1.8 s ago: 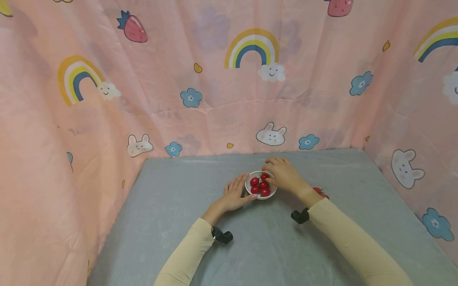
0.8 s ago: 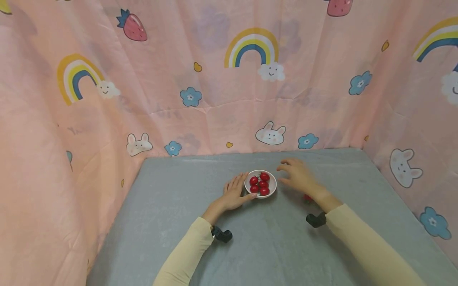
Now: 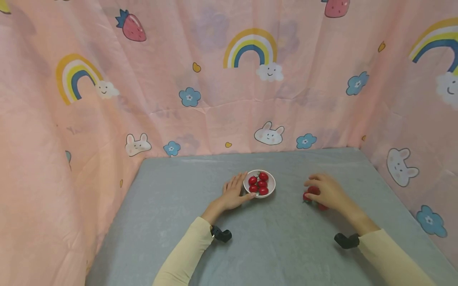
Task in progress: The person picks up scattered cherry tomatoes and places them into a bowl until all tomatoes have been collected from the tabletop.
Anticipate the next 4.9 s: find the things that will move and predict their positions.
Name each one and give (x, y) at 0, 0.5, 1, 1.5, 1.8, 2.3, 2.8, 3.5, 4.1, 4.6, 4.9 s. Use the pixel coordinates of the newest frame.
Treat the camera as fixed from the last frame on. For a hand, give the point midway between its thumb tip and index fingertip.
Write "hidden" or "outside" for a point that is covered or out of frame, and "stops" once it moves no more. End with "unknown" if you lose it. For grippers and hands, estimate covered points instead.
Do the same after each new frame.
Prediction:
red cherry tomato: (306, 198) (307, 196) (308, 196) (306, 195) (300, 191) (287, 182) (273, 178) (270, 180) (269, 184) stops
right hand: (311, 190) (312, 197) (312, 196) (309, 196) (304, 191) (291, 183) (278, 180) (275, 181) (275, 181) (285, 178) (296, 178)

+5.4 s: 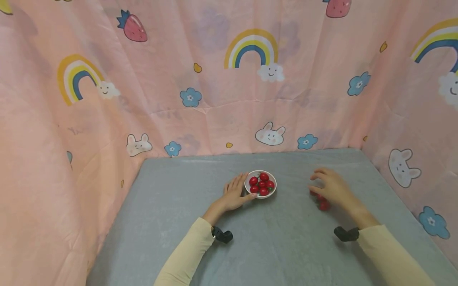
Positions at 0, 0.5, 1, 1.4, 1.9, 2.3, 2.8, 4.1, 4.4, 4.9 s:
red cherry tomato: (314, 192) (314, 191) (314, 190) (311, 188) (294, 180) (275, 174) (259, 177) (262, 185) stops
right hand: (315, 184) (319, 189) (318, 190) (315, 188) (299, 181) (280, 176) (263, 178) (281, 173) (296, 174) (317, 184)

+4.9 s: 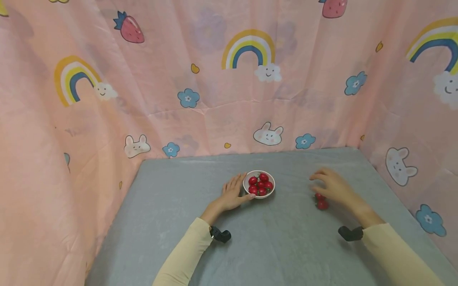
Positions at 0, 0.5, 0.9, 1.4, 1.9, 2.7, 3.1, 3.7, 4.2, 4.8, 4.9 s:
red cherry tomato: (320, 197) (320, 197) (320, 196) (317, 195) (305, 189) (273, 177) (265, 178) (263, 181) (259, 184) stops
right hand: (315, 183) (324, 191) (326, 196) (322, 195) (311, 190) (279, 179) (271, 179) (267, 180) (274, 180) (298, 185) (303, 187)

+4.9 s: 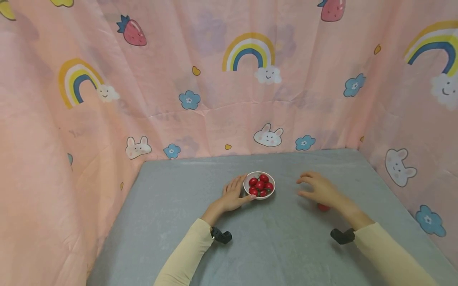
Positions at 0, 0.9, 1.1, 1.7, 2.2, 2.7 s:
red cherry tomato: (323, 207) (323, 206) (322, 205) (305, 194) (277, 181) (258, 178)
right hand: (303, 188) (325, 206) (323, 206) (307, 195) (280, 182) (261, 178)

